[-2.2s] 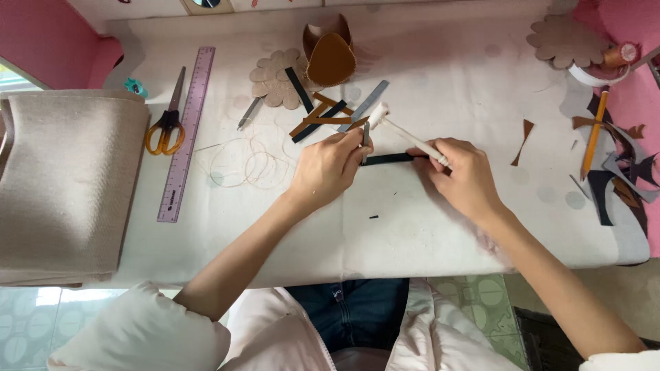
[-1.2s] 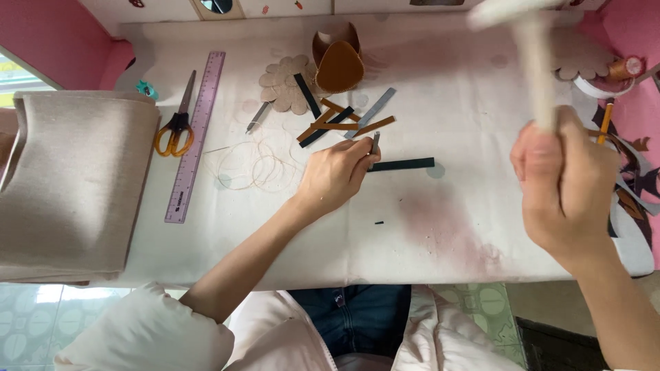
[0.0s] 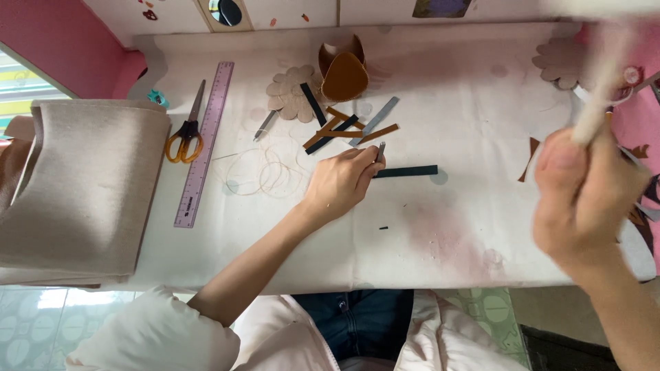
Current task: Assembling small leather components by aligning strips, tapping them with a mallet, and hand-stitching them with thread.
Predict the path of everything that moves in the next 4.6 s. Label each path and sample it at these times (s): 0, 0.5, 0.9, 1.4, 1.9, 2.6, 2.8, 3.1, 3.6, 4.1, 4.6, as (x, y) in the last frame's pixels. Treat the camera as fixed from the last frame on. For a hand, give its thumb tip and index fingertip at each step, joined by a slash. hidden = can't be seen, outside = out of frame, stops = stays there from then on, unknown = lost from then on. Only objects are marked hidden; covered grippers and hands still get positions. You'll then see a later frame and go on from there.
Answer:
white mallet: (606, 72) (494, 91) (619, 98) (486, 97) (440, 175) (564, 79) (442, 150) (469, 133) (469, 103) (417, 164) (509, 92)
right hand: (567, 142)/(551, 159) (526, 151)/(522, 158) (548, 166)/(534, 165) (519, 153)/(530, 173) (474, 189)/(497, 198) (555, 151)/(546, 177) (480, 185)/(497, 191) (508, 168)/(497, 197) (518, 139)/(513, 183) (454, 190)/(476, 191) (527, 150)/(520, 170)

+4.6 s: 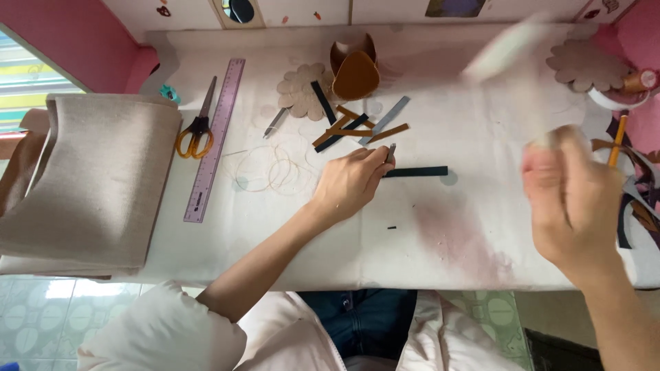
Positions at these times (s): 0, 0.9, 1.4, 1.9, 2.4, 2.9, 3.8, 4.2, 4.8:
white mallet: (528, 93) (437, 153) (502, 115) (480, 116) (486, 123) (499, 116) (503, 137) stops
metal stitching punch: (390, 157) (390, 156) (390, 157) (390, 157) (365, 143) (378, 148) (379, 151) (375, 154) (369, 153)
layered black leather strip: (416, 172) (416, 172) (416, 172) (416, 172) (420, 155) (417, 156) (407, 170) stops
left hand: (387, 162)/(378, 168) (388, 162)/(383, 167) (387, 163)/(379, 169) (389, 164)/(380, 167) (369, 139)/(374, 155) (380, 153)/(384, 159) (381, 163)/(373, 160) (374, 167)/(368, 161) (374, 166)/(364, 161)
right hand: (544, 152)/(536, 172) (476, 187)/(481, 194) (505, 176)/(496, 184) (525, 155)/(517, 186) (465, 190)/(484, 194) (516, 140)/(505, 179) (393, 178)/(391, 170) (385, 175)/(387, 171) (386, 175)/(386, 172)

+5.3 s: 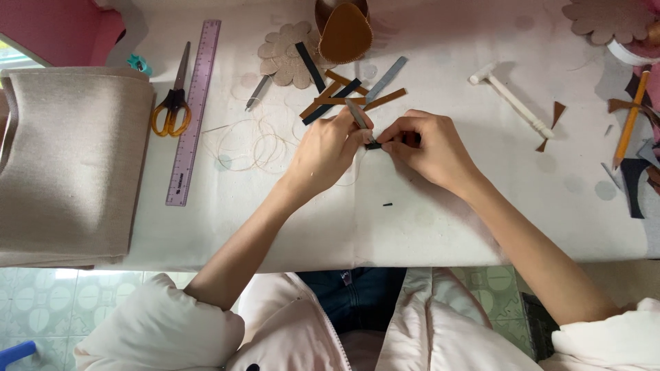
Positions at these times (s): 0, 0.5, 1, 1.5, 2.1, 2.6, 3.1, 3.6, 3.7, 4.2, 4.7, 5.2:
white mallet: (513, 101) (513, 101) (513, 101) (513, 101) (513, 94) (620, 19) (450, 103) (482, 76) (445, 112) (434, 115) (487, 78) outside
metal stitching punch: (360, 121) (363, 121) (363, 121) (374, 121) (379, 123) (381, 124) stops
left hand: (370, 134)/(366, 131) (373, 134)/(370, 133) (373, 135)/(370, 133) (380, 135)/(373, 127) (371, 134)/(374, 135) (377, 135)/(378, 136) (377, 136)/(377, 139) stops
right hand: (390, 146)/(384, 141) (387, 147)/(383, 141) (387, 147)/(384, 141) (407, 131)/(403, 122) (537, 109)/(545, 120) (623, 62)/(585, 98) (491, 148)/(502, 163) (495, 148)/(509, 156) (494, 149)/(508, 174) (466, 158)/(488, 161) (498, 149)/(498, 134) (600, 136)/(566, 160)

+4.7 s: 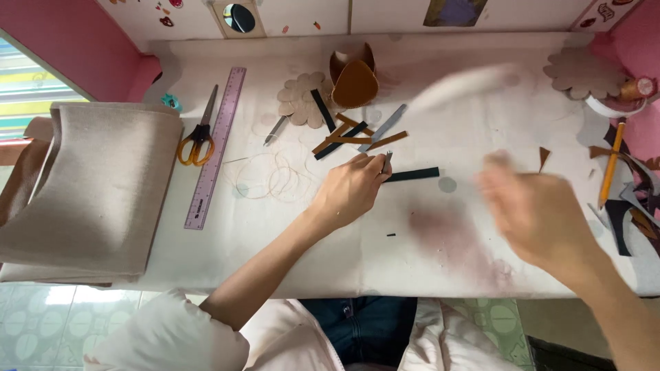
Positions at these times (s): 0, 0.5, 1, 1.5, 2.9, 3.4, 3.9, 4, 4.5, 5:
white mallet: (476, 126) (614, 148) (495, 122) (437, 174) (453, 143) (605, 144) (522, 113) (586, 119) (484, 126) (469, 125)
metal stitching punch: (387, 164) (387, 164) (387, 166) (388, 164) (386, 166) (387, 167) (386, 169) (386, 168) (360, 149) (364, 149)
layered black leather strip: (410, 175) (410, 175) (410, 175) (410, 175) (410, 175) (410, 175) (410, 175) (410, 175) (405, 170) (404, 161)
left hand: (380, 172)/(380, 174) (380, 172)/(381, 175) (381, 175)/(378, 178) (382, 172)/(379, 176) (380, 174)/(379, 177) (381, 175)/(380, 177) (381, 177)/(378, 179) (380, 174)/(379, 178) (369, 162)/(374, 160) (374, 160)/(377, 164)
right hand: (490, 185)/(489, 173) (567, 175)/(544, 195) (520, 186)/(507, 186) (478, 196)/(496, 206) (483, 194)/(496, 194) (572, 160)/(548, 177) (534, 172)/(529, 179) (542, 194)/(537, 178) (510, 161)/(530, 187) (452, 184)/(467, 186)

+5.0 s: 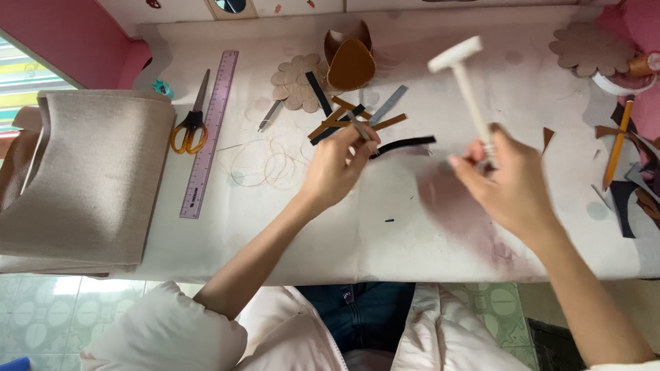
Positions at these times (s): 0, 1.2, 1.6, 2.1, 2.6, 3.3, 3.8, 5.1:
white mallet: (471, 103) (398, 103) (422, 105) (422, 113) (422, 112) (423, 112) (424, 112) (429, 106)
metal stitching punch: (362, 131) (365, 136) (366, 135) (373, 142) (369, 137) (372, 139) (374, 139) (384, 143)
layered black leather strip: (403, 143) (393, 157) (402, 154) (403, 155) stops
left hand: (372, 143)/(375, 147) (373, 152)/(371, 149) (378, 145)/(376, 143) (381, 149)/(387, 146) (377, 146)/(382, 147) (384, 147)/(381, 154) (384, 147)/(380, 156) (388, 154)/(381, 158)
right hand: (453, 166)/(469, 168) (394, 164)/(407, 154) (429, 163)/(447, 151) (429, 161)/(451, 157) (429, 160)/(451, 154) (427, 159)/(450, 154) (429, 161)/(452, 154) (454, 130)/(460, 163)

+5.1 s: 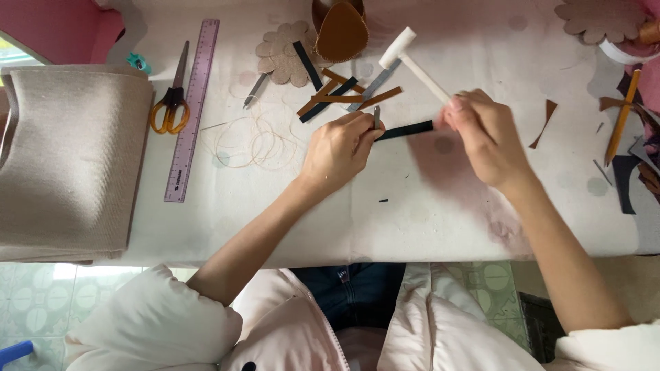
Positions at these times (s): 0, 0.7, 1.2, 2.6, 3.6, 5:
white mallet: (425, 77) (434, 133) (440, 109) (499, 74) (470, 84) (551, 55)
right hand: (452, 104)/(457, 140) (477, 165)/(490, 171) (479, 155)/(499, 154) (498, 142)/(514, 163) (511, 137)/(504, 137) (550, 141)/(543, 134)

